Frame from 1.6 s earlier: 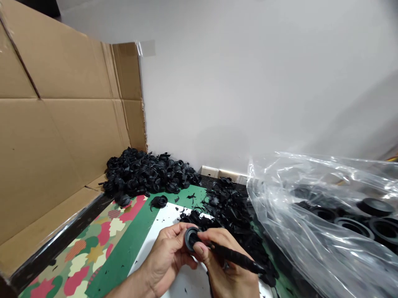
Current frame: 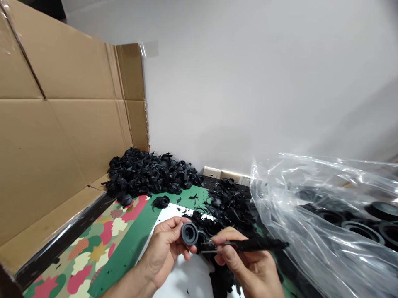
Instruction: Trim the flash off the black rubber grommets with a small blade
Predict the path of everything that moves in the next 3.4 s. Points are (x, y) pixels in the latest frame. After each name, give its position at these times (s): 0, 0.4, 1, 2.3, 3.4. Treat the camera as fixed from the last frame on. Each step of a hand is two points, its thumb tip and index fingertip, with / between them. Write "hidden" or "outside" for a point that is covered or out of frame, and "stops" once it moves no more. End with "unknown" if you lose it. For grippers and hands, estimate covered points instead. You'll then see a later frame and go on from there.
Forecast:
black rubber grommet: (189, 233) (191, 234) (190, 234) (192, 234) (194, 241)
black-handled trimming blade: (249, 245) (249, 239) (240, 237) (245, 244) (231, 258)
left hand: (190, 221)/(190, 224) (191, 221)/(190, 224) (191, 223)/(190, 225) (193, 222)/(193, 229) (195, 226)/(191, 238)
right hand: (222, 242)/(213, 242) (234, 238)/(221, 247) (228, 235)/(216, 240) (234, 254)/(220, 265) (203, 247)/(199, 242)

